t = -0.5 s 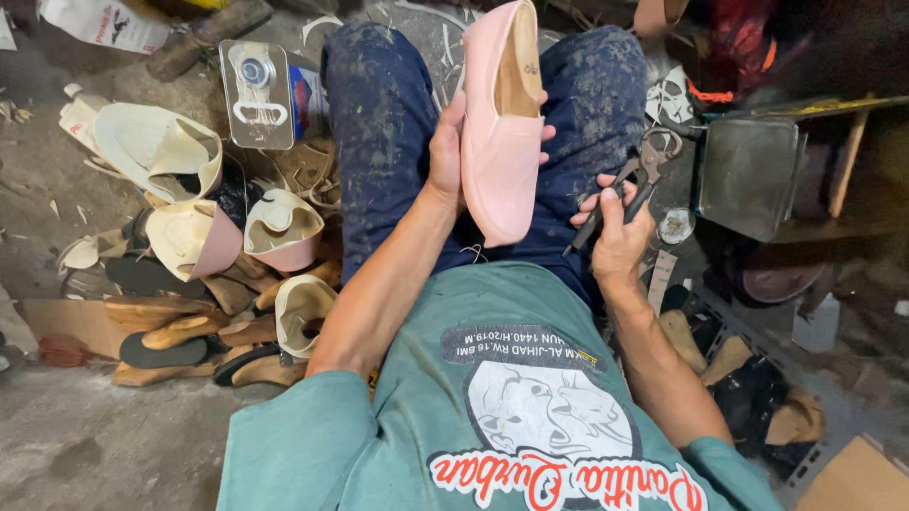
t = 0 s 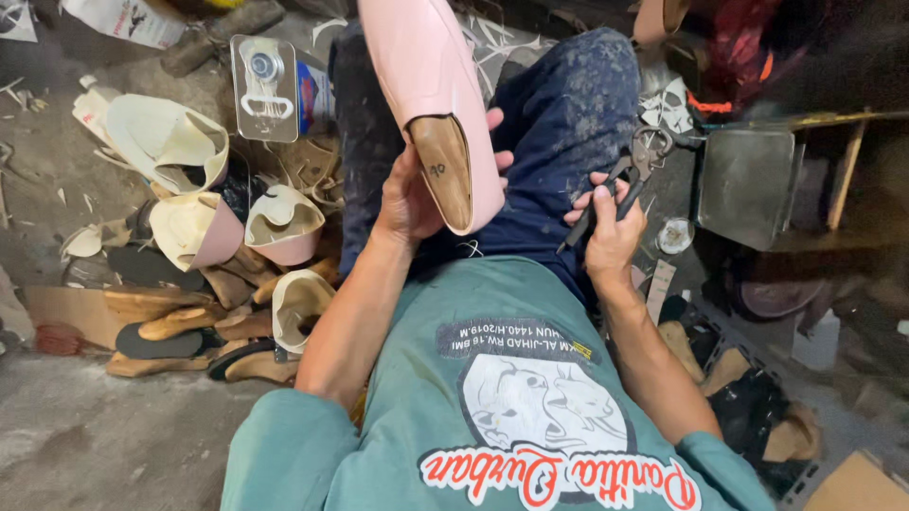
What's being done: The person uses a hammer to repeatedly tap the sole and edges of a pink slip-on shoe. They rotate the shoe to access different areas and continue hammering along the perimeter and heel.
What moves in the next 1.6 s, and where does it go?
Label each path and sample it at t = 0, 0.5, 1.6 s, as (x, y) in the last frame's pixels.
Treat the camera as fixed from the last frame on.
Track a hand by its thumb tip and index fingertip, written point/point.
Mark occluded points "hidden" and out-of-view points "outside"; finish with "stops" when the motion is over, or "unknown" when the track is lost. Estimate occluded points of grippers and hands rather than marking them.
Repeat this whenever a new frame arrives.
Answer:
pink slip-on shoe on a last: (433, 102) (476, 128) (515, 86)
black metal lasting pincers: (629, 176) (631, 180) (609, 131)
left hand: (411, 160)/(478, 121) (471, 204)/(488, 165) (553, 110)/(566, 55)
right hand: (603, 198)/(594, 188) (606, 200)/(597, 190) (631, 168)/(640, 148)

